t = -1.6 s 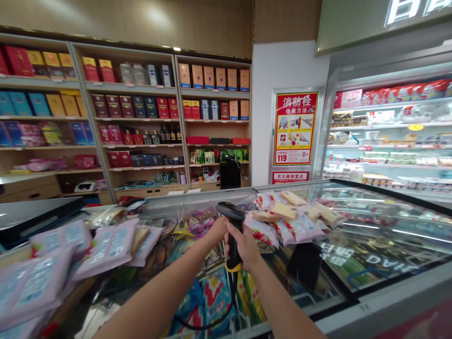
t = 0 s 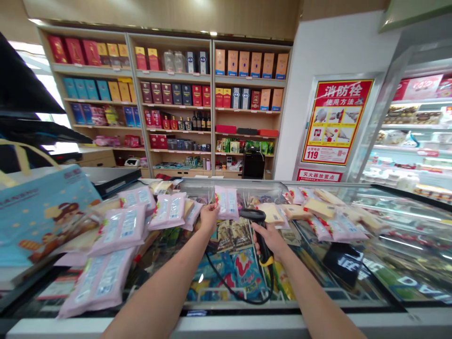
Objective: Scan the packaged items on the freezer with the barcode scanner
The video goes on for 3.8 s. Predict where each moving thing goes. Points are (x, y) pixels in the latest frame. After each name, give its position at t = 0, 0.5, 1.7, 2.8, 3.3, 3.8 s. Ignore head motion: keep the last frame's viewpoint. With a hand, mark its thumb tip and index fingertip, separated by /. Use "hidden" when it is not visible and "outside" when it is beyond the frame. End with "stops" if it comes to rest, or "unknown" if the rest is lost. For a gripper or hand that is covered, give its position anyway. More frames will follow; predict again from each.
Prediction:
black and yellow barcode scanner: (258, 229) (255, 231) (178, 224) (283, 220) (288, 220) (281, 225)
pink snack packet: (227, 202) (229, 202) (160, 196) stops
clear packet of yellow cake: (270, 213) (270, 213) (270, 213) (265, 212) (265, 204) (254, 198)
left hand: (222, 206)/(219, 206) (224, 206)/(221, 208) (149, 200)/(148, 187) (271, 212)/(262, 215) (264, 209)/(258, 211) (251, 205)/(246, 206)
right hand: (250, 222)/(254, 231) (246, 224)/(252, 234) (166, 218)/(174, 224) (274, 212)/(274, 217) (281, 212)/(281, 221) (273, 218)/(275, 226)

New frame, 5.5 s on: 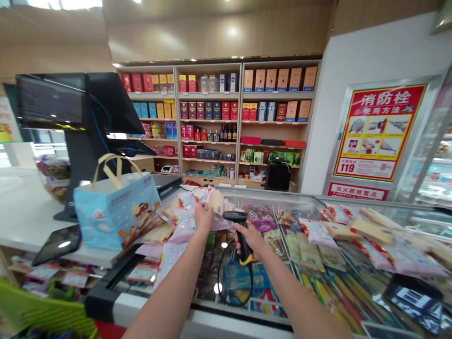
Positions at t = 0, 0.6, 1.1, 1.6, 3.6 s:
black and yellow barcode scanner: (240, 230) (262, 225) (331, 235) (336, 233) (286, 232)
clear packet of yellow cake: (215, 202) (216, 216) (226, 242) stops
left hand: (210, 208)/(208, 204) (235, 209)/(237, 204) (311, 228)/(302, 226) unknown
right hand: (232, 223)/(236, 230) (255, 217)/(257, 227) (322, 226)/(323, 234) (328, 225)/(330, 235) (278, 225)/(283, 237)

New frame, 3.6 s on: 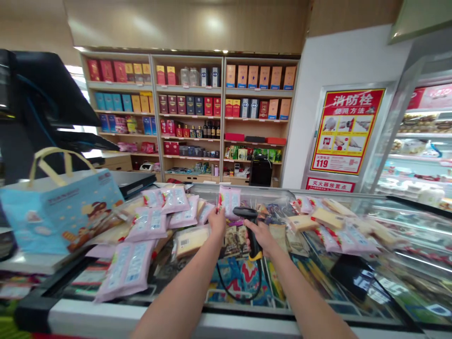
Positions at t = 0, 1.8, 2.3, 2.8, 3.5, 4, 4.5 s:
black and yellow barcode scanner: (250, 226) (303, 221) (298, 223) (291, 230) (287, 228) (246, 227) (212, 236)
clear packet of yellow cake: (302, 222) hidden hidden (262, 201) (261, 201) (221, 202) (191, 224)
right hand: (242, 219)/(247, 231) (297, 213)/(297, 221) (290, 216)/(293, 225) (283, 223)/(287, 235) (279, 222)/(280, 231) (237, 222)/(241, 234) (203, 235)/(210, 241)

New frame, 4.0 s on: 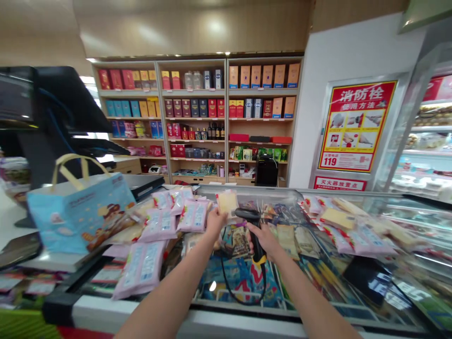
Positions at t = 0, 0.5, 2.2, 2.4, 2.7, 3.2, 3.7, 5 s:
black and yellow barcode scanner: (253, 228) (220, 237) (337, 222) (340, 222) (338, 221) (305, 223) (292, 217) (242, 220)
clear packet of yellow cake: (227, 202) (196, 225) hidden hidden (202, 231) stops
clear packet of yellow cake: (338, 218) (338, 218) (338, 218) (325, 214) (293, 202) (270, 205) (264, 205) (209, 207)
left hand: (227, 213)/(226, 211) (185, 226)/(190, 211) unknown
right hand: (244, 222)/(248, 234) (211, 235)/(218, 242) (332, 217)/(324, 223) (333, 216)/(325, 222) (332, 215)/(330, 224) (301, 215)/(300, 222) (287, 212)/(289, 219) (236, 214)/(237, 221)

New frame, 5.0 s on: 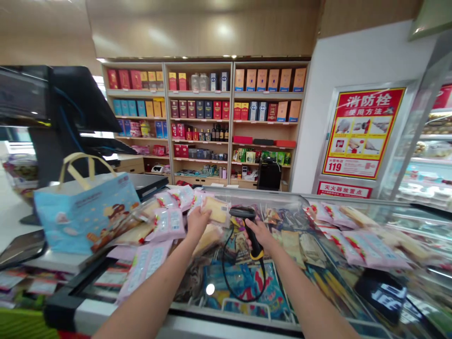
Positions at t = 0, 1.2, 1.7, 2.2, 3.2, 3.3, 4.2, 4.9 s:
black and yellow barcode scanner: (249, 225) (314, 216) (328, 213) (322, 220) (297, 235) (296, 235) (257, 231) (236, 227)
clear packet of yellow cake: (215, 210) (191, 221) stops
pink snack packet: (343, 239) (343, 239) (311, 228) (286, 220) (265, 207) (265, 208) (226, 202) (187, 207)
right hand: (243, 218)/(243, 226) (310, 212)/(308, 219) (323, 208)/(320, 217) (318, 213)/(316, 224) (291, 227)/(292, 236) (290, 228)/(291, 236) (250, 223)/(252, 232) (231, 221)/(232, 230)

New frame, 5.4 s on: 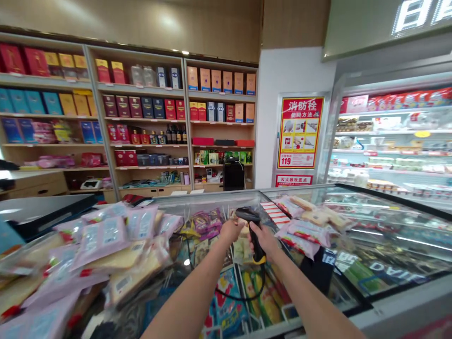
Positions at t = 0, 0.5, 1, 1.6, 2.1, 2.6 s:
black and yellow barcode scanner: (253, 228) (261, 223) (258, 228) (257, 229) (239, 230) (185, 250)
clear packet of yellow cake: (243, 226) (237, 216) (231, 206) (232, 206) (211, 211) (127, 237)
right hand: (246, 221)/(248, 228) (256, 217)/(255, 223) (253, 221)/(255, 231) (251, 223)/(254, 233) (233, 224)/(234, 232) (176, 243)/(181, 252)

